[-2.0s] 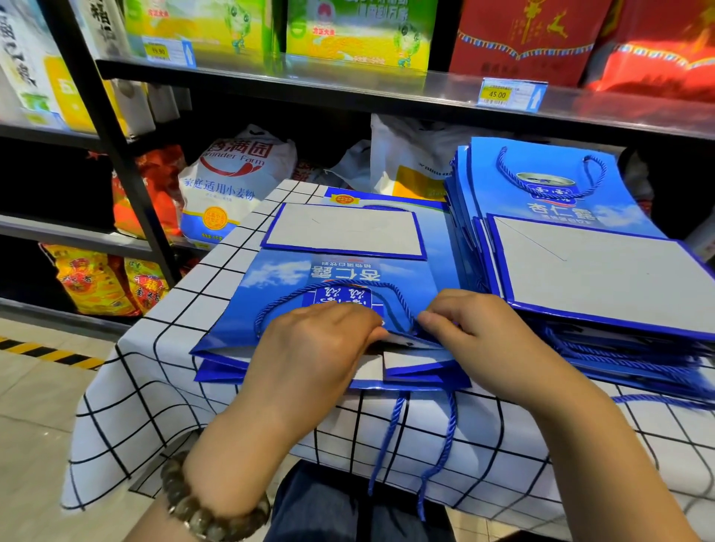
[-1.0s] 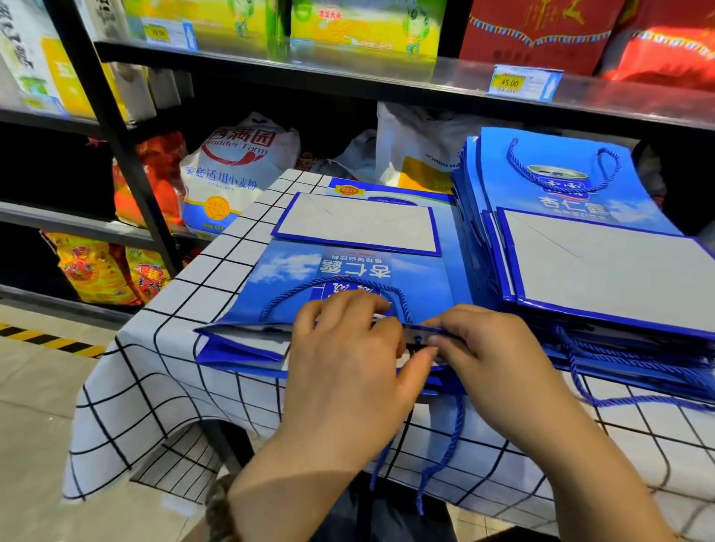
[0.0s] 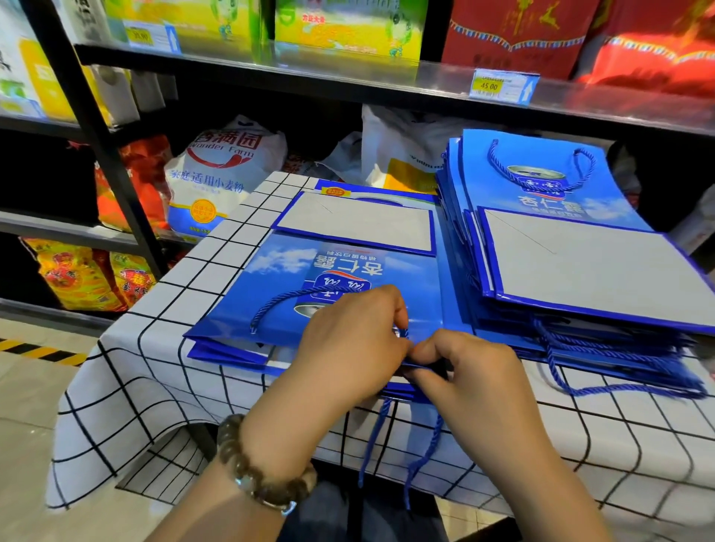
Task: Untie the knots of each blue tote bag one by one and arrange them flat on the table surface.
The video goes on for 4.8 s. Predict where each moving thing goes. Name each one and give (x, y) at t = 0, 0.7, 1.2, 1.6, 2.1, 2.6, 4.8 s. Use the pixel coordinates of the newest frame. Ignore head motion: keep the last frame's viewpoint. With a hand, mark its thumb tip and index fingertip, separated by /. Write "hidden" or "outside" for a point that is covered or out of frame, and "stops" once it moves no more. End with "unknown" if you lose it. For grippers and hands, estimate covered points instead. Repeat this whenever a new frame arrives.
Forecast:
blue paper tote bag: (335, 274) (331, 281) (349, 210) (331, 175) (348, 272) (343, 270) (578, 85)
left hand: (409, 328)/(403, 317) (425, 350)/(421, 300) (357, 223)/(369, 213) unknown
right hand: (405, 373)/(402, 368) (415, 338)/(422, 327) (339, 351)/(394, 252) (311, 352)/(340, 226) (419, 355)/(408, 317) (419, 297)/(421, 281) (701, 19)/(712, 10)

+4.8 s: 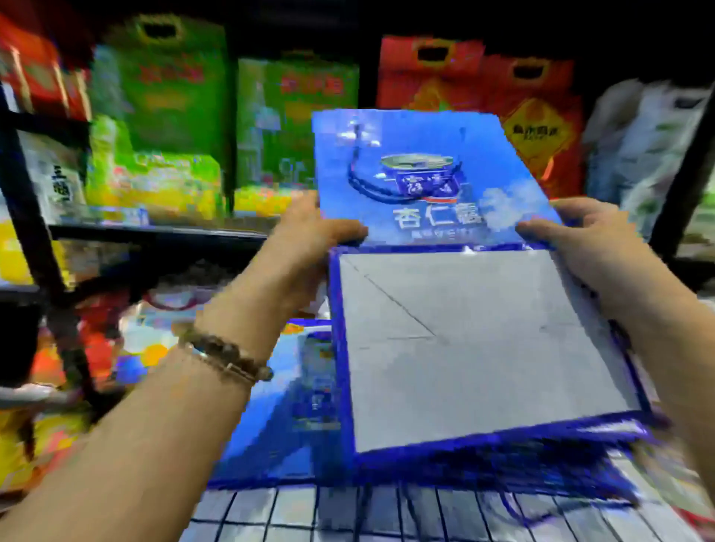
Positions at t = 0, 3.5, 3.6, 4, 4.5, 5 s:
blue paper tote bag: (447, 268) (479, 348) stops
blue rope handle: hidden (347, 450) (338, 453) (333, 460) (362, 388) (335, 389)
right hand: (511, 223)/(513, 221) (354, 483)/(359, 486) (318, 516)/(334, 533) (318, 430)/(315, 453) (324, 397)/(318, 418) (309, 418)/(321, 417)

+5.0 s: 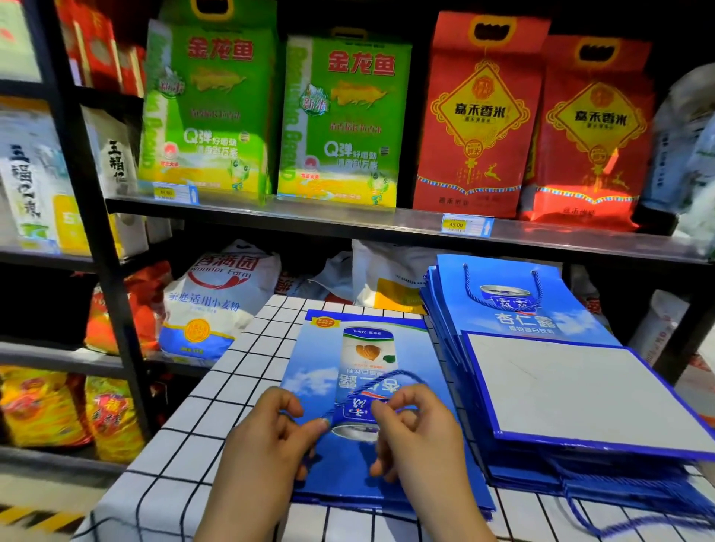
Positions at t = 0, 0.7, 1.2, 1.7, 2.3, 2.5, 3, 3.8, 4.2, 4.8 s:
blue rope handle: (391, 377) (378, 399) (394, 408) (397, 412) (310, 446) (309, 446) (330, 415) (347, 402) (387, 416) (377, 411)
left hand: (323, 420)/(301, 421) (295, 432)/(307, 428) (286, 507)/(291, 487) (296, 472)/(282, 457) (291, 452)/(266, 467) (290, 452)/(267, 468) (292, 429)/(274, 451) (298, 442)/(300, 450) (288, 468)/(293, 469) (303, 479)/(307, 442)
right hand: (368, 403)/(382, 404) (322, 428)/(321, 436) (317, 441)/(310, 447) (312, 440)/(306, 444) (313, 429)/(310, 435) (312, 428)/(308, 433) (324, 450)/(300, 442) (324, 445)/(302, 424) (309, 448)/(285, 443) (307, 461)/(293, 427)

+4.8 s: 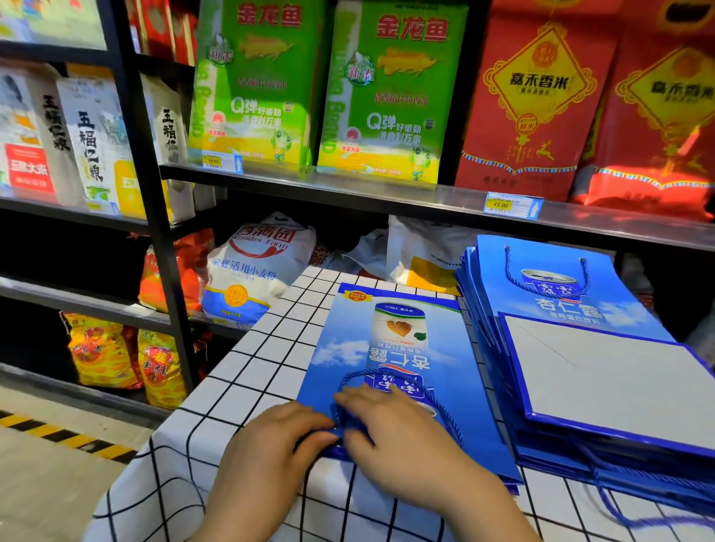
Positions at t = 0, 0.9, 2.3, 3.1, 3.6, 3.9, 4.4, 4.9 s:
blue paper tote bag: (397, 367) (380, 316) (367, 371) (367, 371) (367, 371) (367, 371) (364, 376) (372, 380)
blue rope handle: hidden hidden (423, 428) (432, 364) (438, 374) (443, 386) (435, 400) (422, 400)
left hand: (335, 433)/(340, 401) (437, 435)/(438, 333) (406, 376)/(411, 350) (415, 421)/(432, 432) (414, 411)/(414, 399) (450, 443)/(447, 405) (417, 493)/(428, 423) (412, 429)/(394, 443)
right hand: (339, 418)/(326, 386) (455, 335)/(498, 286) (417, 402)/(398, 416) (427, 374)/(428, 393) (428, 400)/(431, 354) (443, 417)/(433, 419) (443, 433)/(435, 438) (447, 453)/(414, 452)

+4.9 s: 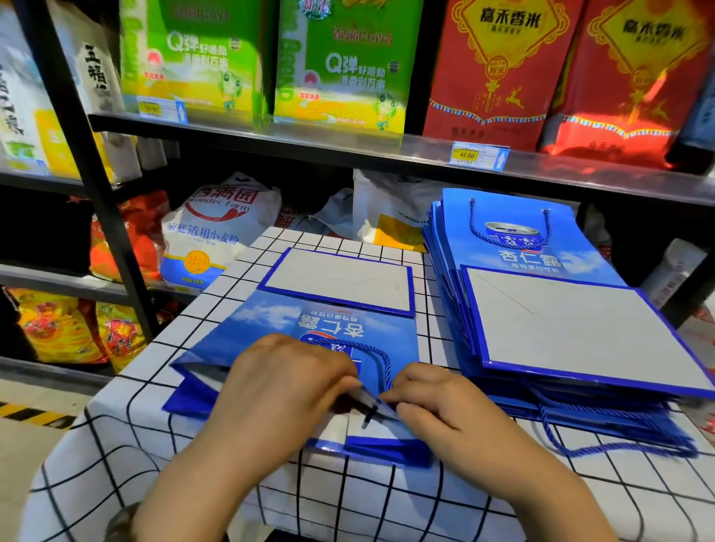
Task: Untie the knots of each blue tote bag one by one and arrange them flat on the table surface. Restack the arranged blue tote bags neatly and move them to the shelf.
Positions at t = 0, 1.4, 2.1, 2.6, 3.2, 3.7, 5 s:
blue paper tote bag: (324, 335) (326, 336) (328, 340) (335, 334) (334, 275) (454, 230) (532, 281)
blue rope handle: hidden hidden hidden hidden (290, 332) (514, 13) (524, 256)
blue rope handle: (374, 352) (331, 339) (327, 350) (332, 362) hidden hidden hidden
left hand: (361, 381)/(345, 396) (357, 428)/(344, 438) (365, 451)/(353, 416) (295, 413)/(228, 291) (250, 305)/(209, 279) (420, 75)/outside (545, 296)/(499, 291)
right hand: (396, 402)/(368, 403) (377, 394)/(348, 376) (368, 396)/(369, 374) (397, 430)/(388, 400) (380, 359)/(415, 283) (590, 116)/(614, 43) (546, 260)/(543, 254)

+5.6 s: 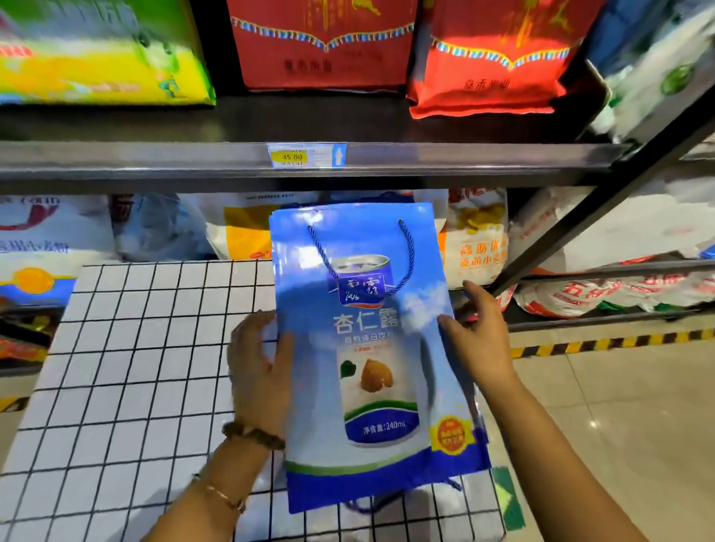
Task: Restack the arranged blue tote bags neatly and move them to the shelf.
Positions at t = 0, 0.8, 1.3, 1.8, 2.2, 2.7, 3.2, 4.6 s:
blue paper tote bag: (371, 346) (372, 345) (379, 351) (374, 352) (353, 362) (172, 458) outside hidden
stack of blue tote bags: (373, 358) (373, 356) (380, 359) (373, 356) (349, 368) (142, 486) outside hidden
blue rope handle: (366, 295) (368, 296) (372, 297) (366, 302) (349, 305) (150, 385) outside hidden
left hand: (294, 327)/(287, 314) (314, 306)/(309, 315) (316, 318)/(326, 317) (311, 320)/(322, 326) (287, 329)/(303, 328) (57, 445)/(87, 428) outside unknown
right hand: (439, 317)/(457, 284) (420, 307)/(420, 318) (411, 305)/(412, 311) (406, 308)/(404, 315) (389, 311)/(394, 322) (224, 362)/(236, 369) outside outside

